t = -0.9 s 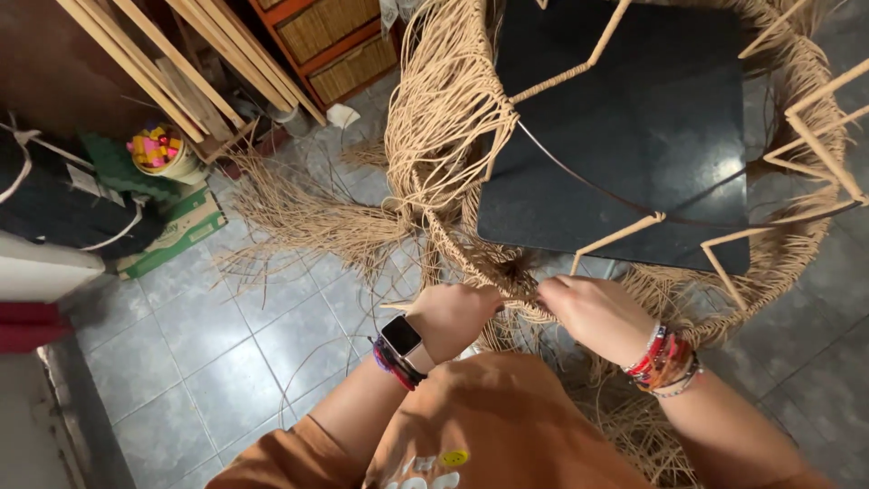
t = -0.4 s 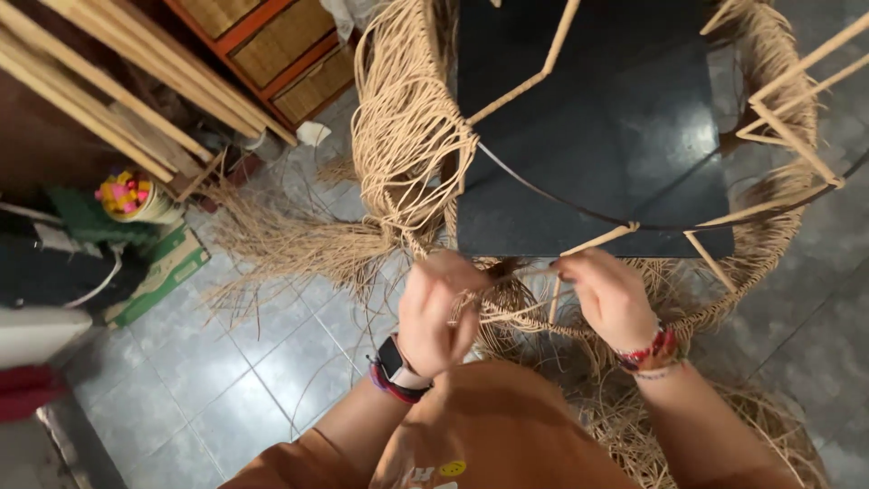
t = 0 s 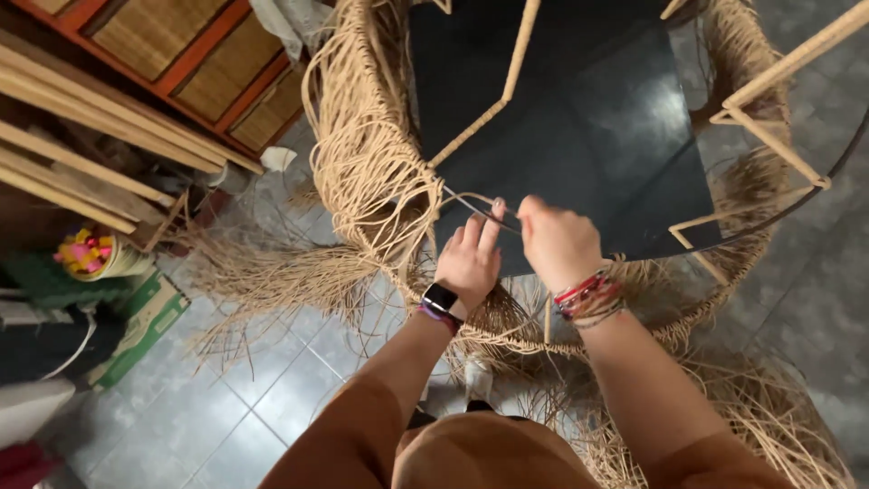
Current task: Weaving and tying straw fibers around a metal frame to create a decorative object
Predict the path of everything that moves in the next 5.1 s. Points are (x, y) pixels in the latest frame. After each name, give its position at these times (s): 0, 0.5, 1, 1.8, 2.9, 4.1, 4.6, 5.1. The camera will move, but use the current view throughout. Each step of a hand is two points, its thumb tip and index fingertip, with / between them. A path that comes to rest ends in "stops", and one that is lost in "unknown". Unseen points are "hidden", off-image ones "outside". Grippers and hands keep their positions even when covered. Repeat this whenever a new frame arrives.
tan straw strand: (478, 201) (519, 258) (535, 254) (508, 260) (502, 258) (487, 251) (480, 245) (471, 236)
left hand: (494, 246)/(501, 205) (505, 317)/(507, 311) (527, 248)/(523, 233) (484, 305)/(489, 326) (517, 323)/(523, 333) (489, 349)/(489, 351) (490, 327)/(496, 318) (460, 338)/(457, 340)
right hand: (525, 218)/(531, 219) (519, 298)/(505, 285) (547, 274)/(540, 268) (521, 278)/(516, 278) (512, 279)/(506, 267) (499, 268)/(491, 259) (493, 263)/(483, 256) (480, 253)/(472, 246)

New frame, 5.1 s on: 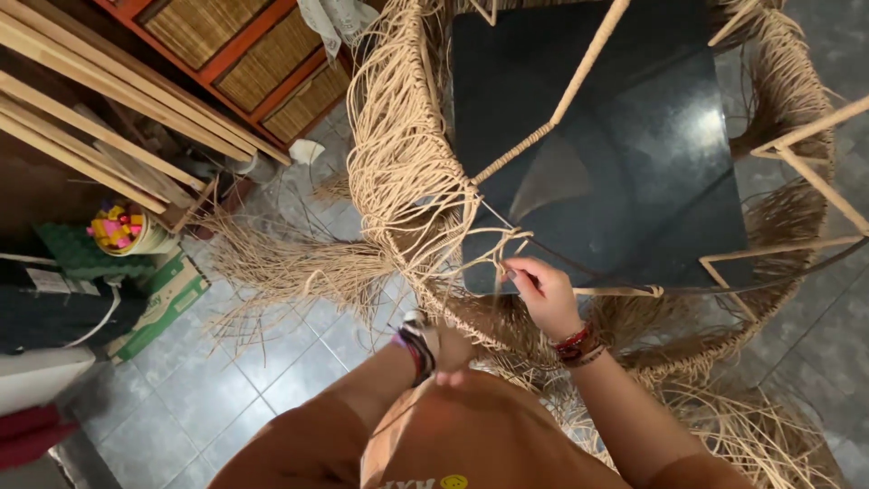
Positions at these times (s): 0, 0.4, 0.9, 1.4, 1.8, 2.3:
tan straw strand: (500, 253) (490, 243) (473, 232) (491, 230) (489, 234) (481, 238)
left hand: (479, 352)/(475, 354) (454, 333)/(450, 331) (450, 238)/(466, 220) (449, 127)/(457, 171) (458, 97)/(466, 136) (464, 260)/(454, 299)
right hand: (510, 271)/(502, 264) (497, 257)/(489, 251) (475, 261)/(464, 253) (500, 268)/(484, 269) (487, 281)/(477, 294) (469, 300)/(468, 317)

